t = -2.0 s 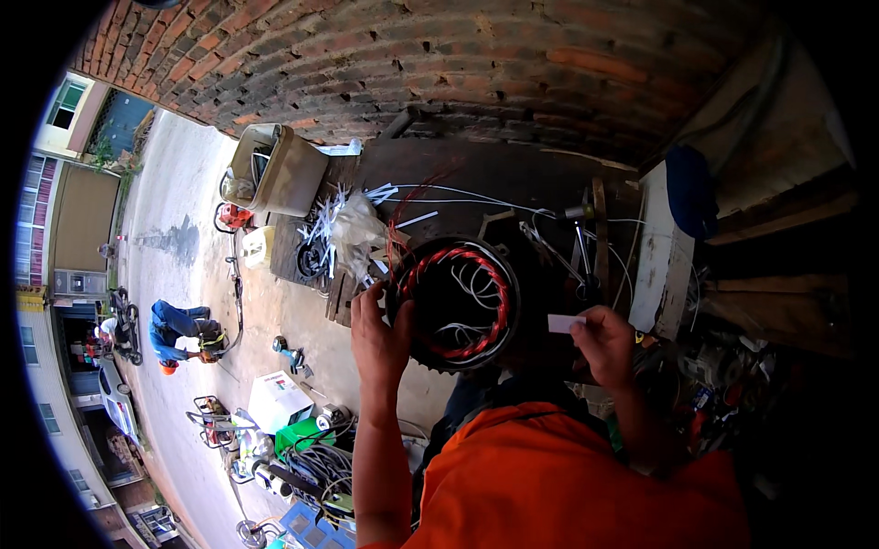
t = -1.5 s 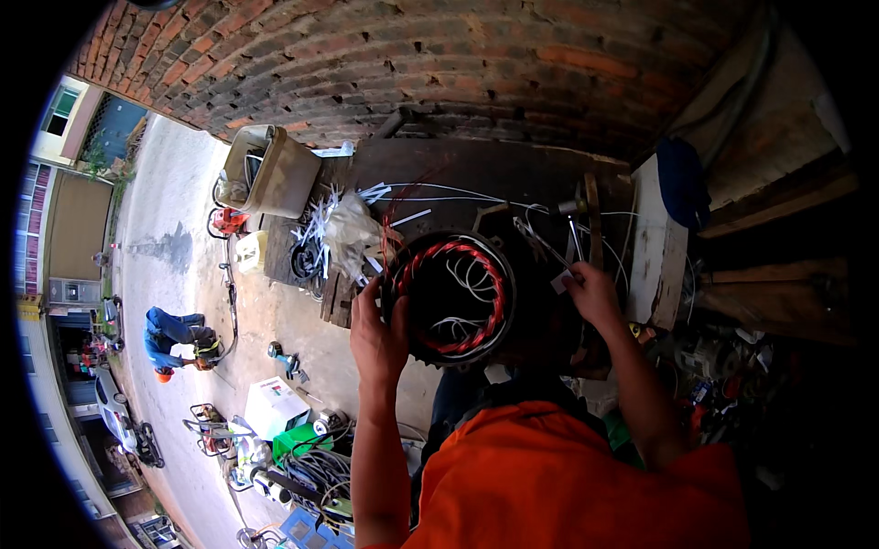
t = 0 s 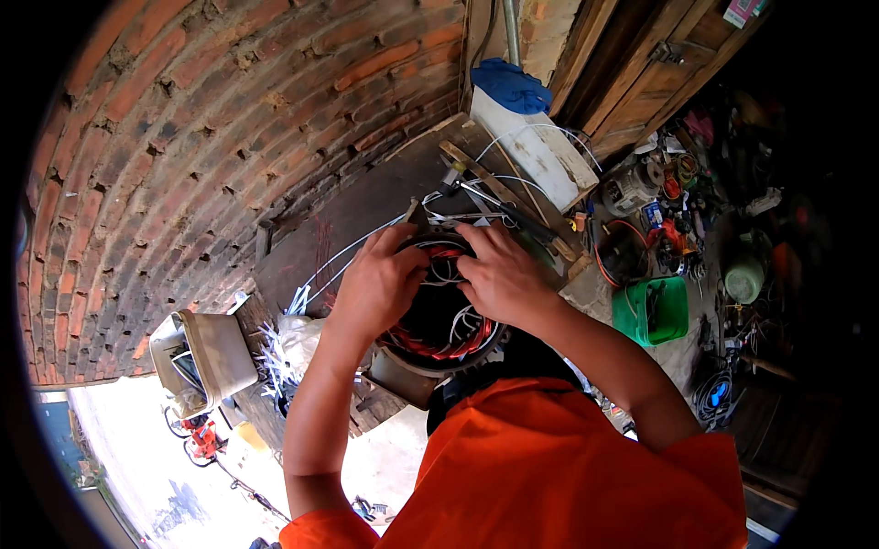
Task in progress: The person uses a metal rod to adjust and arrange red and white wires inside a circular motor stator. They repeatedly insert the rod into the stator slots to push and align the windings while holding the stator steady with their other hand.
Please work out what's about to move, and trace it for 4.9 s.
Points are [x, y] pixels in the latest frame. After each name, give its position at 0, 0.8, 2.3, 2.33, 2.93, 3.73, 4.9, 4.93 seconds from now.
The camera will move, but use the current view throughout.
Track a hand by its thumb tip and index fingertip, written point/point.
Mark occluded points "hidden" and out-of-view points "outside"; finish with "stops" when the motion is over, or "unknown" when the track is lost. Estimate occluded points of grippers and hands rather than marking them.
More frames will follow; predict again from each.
long curved metal scissors (rod-like tool): [482, 196] [482, 196] [482, 196] [482, 196] [482, 196] [474, 193] [534, 289] [532, 290]
left hand: [418, 275]/[419, 262] [431, 266]/[437, 258] [424, 293]/[428, 268] [423, 295]/[430, 270] [381, 338]/[376, 323] [464, 414]/[456, 405] [537, 286]/[555, 288] [537, 285]/[555, 288]
right hand: [468, 280]/[470, 268] [468, 277]/[464, 269] [460, 279]/[455, 266] [460, 283]/[455, 271] [551, 229]/[549, 224] [485, 232]/[487, 228] [617, 326]/[596, 356] [612, 320]/[594, 353]

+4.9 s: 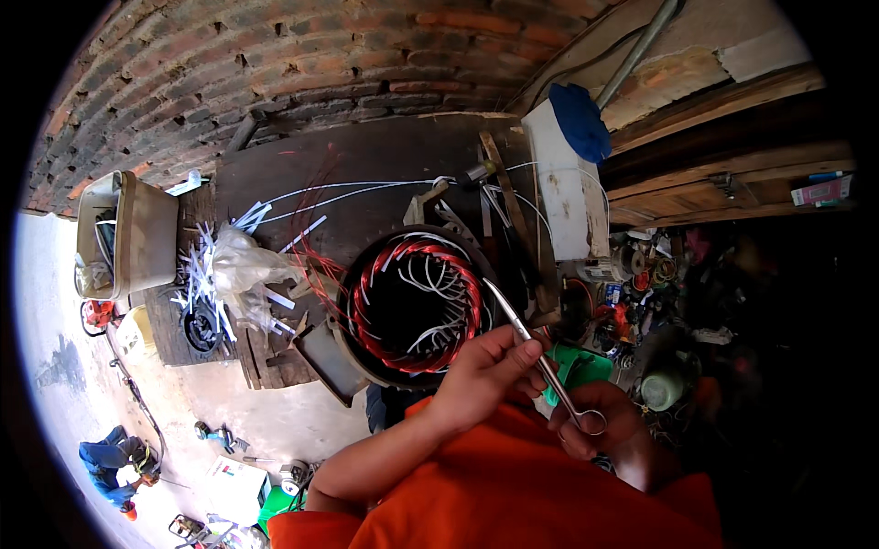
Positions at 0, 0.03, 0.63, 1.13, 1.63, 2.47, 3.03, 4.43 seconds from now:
long curved metal scissors (rod-like tool): [534, 350] [532, 349] [509, 341] [500, 340] [504, 337] [502, 326] [501, 320] [504, 295]
left hand: [531, 342]/[543, 349] [531, 341]/[542, 349] [512, 324]/[523, 337] [501, 319]/[517, 331] [501, 315]/[518, 327] [499, 301]/[513, 319] [492, 294]/[513, 311] [484, 275]/[507, 291]
right hand: [589, 417]/[549, 429] [589, 410]/[550, 426] [564, 376]/[538, 409] [545, 374]/[528, 408] [552, 370]/[538, 404] [543, 367]/[542, 393] [540, 354]/[544, 381] [549, 325]/[561, 348]

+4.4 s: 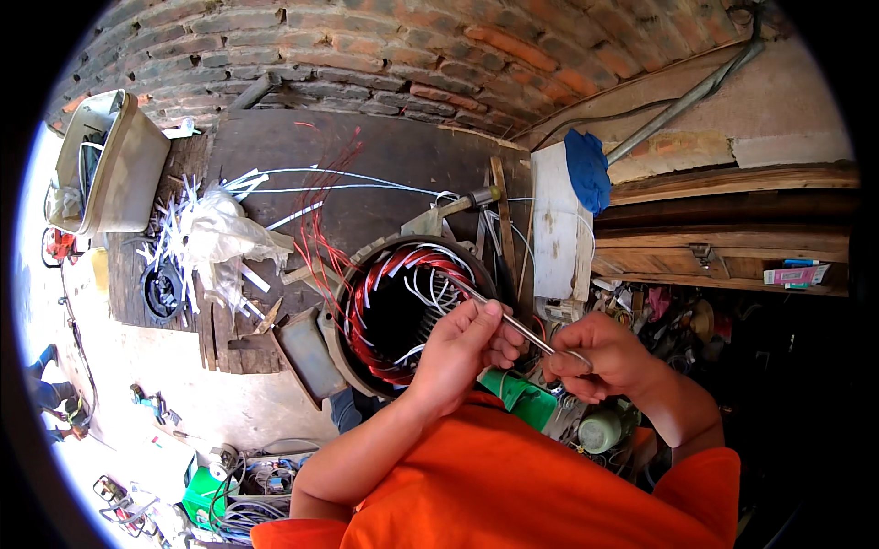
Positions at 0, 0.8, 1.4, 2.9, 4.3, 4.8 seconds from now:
long curved metal scissors (rod-like tool): [516, 324] [519, 309] [515, 303] [532, 313] [498, 318] [549, 211]
left hand: [491, 300]/[508, 319] [491, 291]/[509, 308] [485, 286]/[502, 302] [411, 275]/[404, 283] [420, 274]/[409, 284] [302, 381]/[280, 364]
right hand: [551, 358]/[552, 381] [563, 333]/[562, 366] [555, 325]/[558, 357] [585, 359]/[575, 367] [513, 364]/[542, 370] [557, 279]/[547, 288]

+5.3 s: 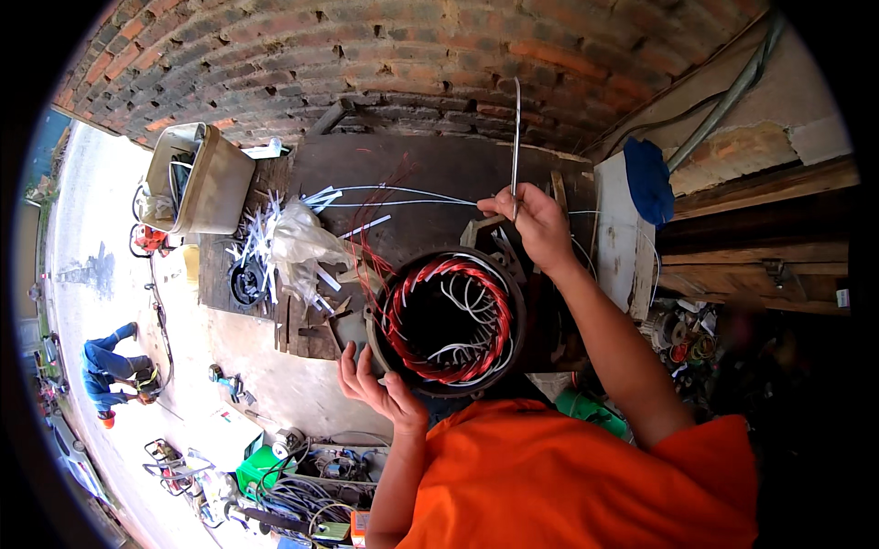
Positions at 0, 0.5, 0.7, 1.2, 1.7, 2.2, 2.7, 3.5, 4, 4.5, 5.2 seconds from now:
long curved metal scissors (rod-like tool): [516, 151] [510, 151] [510, 151] [513, 152] [584, 219] [450, 417] [420, 429] [393, 425] [395, 415] [405, 432] [394, 425]
left hand: [392, 373]/[364, 347] [393, 371]/[369, 347] [393, 371]/[369, 346] [390, 362]/[373, 341] [368, 308]/[361, 286] [417, 429]/[419, 401] [410, 426]/[405, 394] [393, 416]/[388, 387] [393, 413]/[388, 380] [399, 428]/[397, 397] [392, 421]/[389, 392]
right hand: [502, 194]/[495, 201] [496, 192]/[492, 197] [495, 192]/[493, 196] [497, 198]/[495, 203] [556, 258]/[550, 262] [475, 478]/[476, 487] [423, 484]/[429, 495] [372, 470]/[390, 496] [377, 466]/[399, 488] [393, 489]/[408, 506] [366, 477]/[413, 506]

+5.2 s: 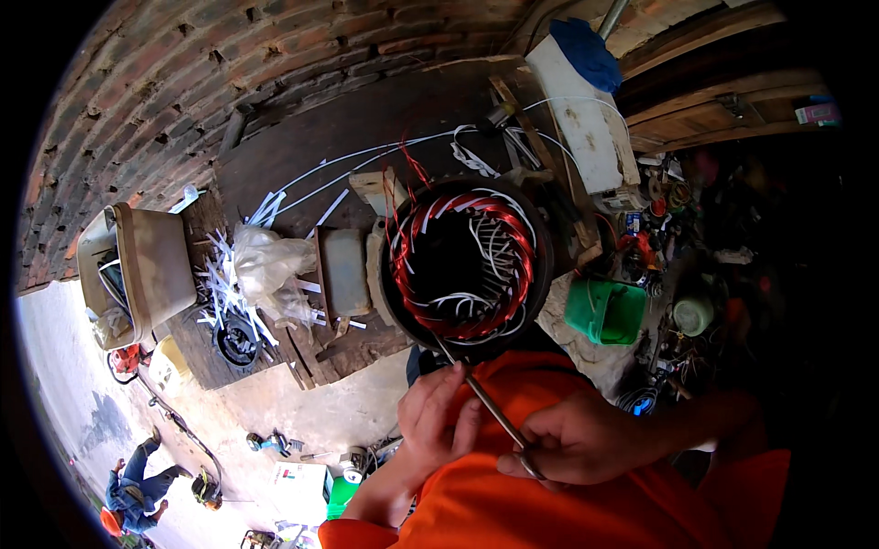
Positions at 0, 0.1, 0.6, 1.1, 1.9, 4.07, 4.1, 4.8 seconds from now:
long curved metal scissors (rod-like tool): [486, 399] [481, 398] [470, 395] [486, 397] [458, 395] [405, 399] [405, 397] [393, 388]
left hand: [473, 396]/[458, 369] [470, 394]/[455, 367] [460, 390]/[444, 359] [471, 400]/[456, 366] [446, 388]/[434, 354] [405, 391]/[402, 352] [404, 390]/[402, 351] [398, 382]/[393, 340]
right hand: [503, 470]/[556, 466] [497, 468]/[550, 467] [480, 460]/[531, 468] [515, 473]/[553, 474] [471, 454]/[500, 480] [381, 469]/[391, 486] [381, 469]/[390, 485] [366, 465]/[391, 473]

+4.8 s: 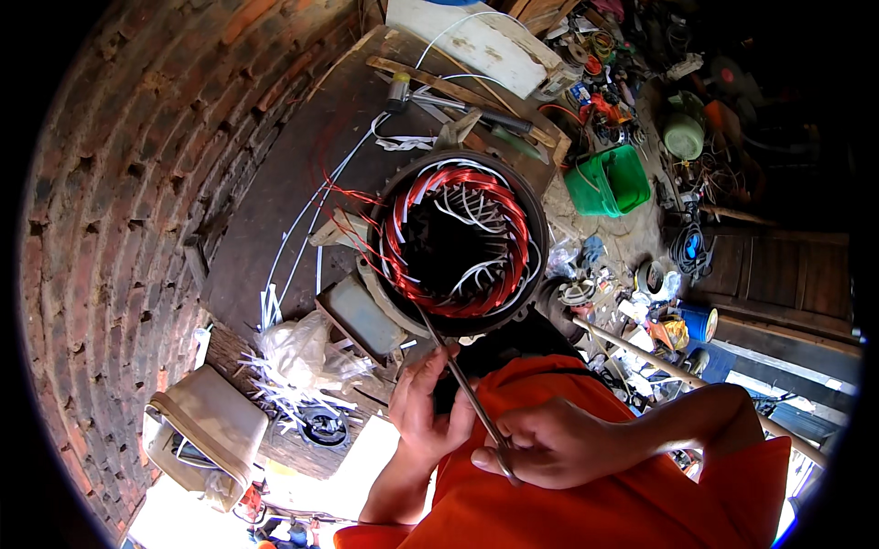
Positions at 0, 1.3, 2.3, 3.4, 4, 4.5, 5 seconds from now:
long curved metal scissors (rod-like tool): [466, 388] [463, 379] [485, 372] [434, 375] [412, 375] stops
left hand: [467, 378]/[439, 349] [465, 372]/[436, 342] [398, 327]/[384, 283] [384, 319]/[377, 276] stops
right hand: [484, 468]/[510, 459] [486, 453]/[513, 458] [510, 429]/[526, 455] [436, 447]/[470, 472] [408, 453]/[437, 470] [403, 455]/[411, 463] [402, 443]/[416, 460]

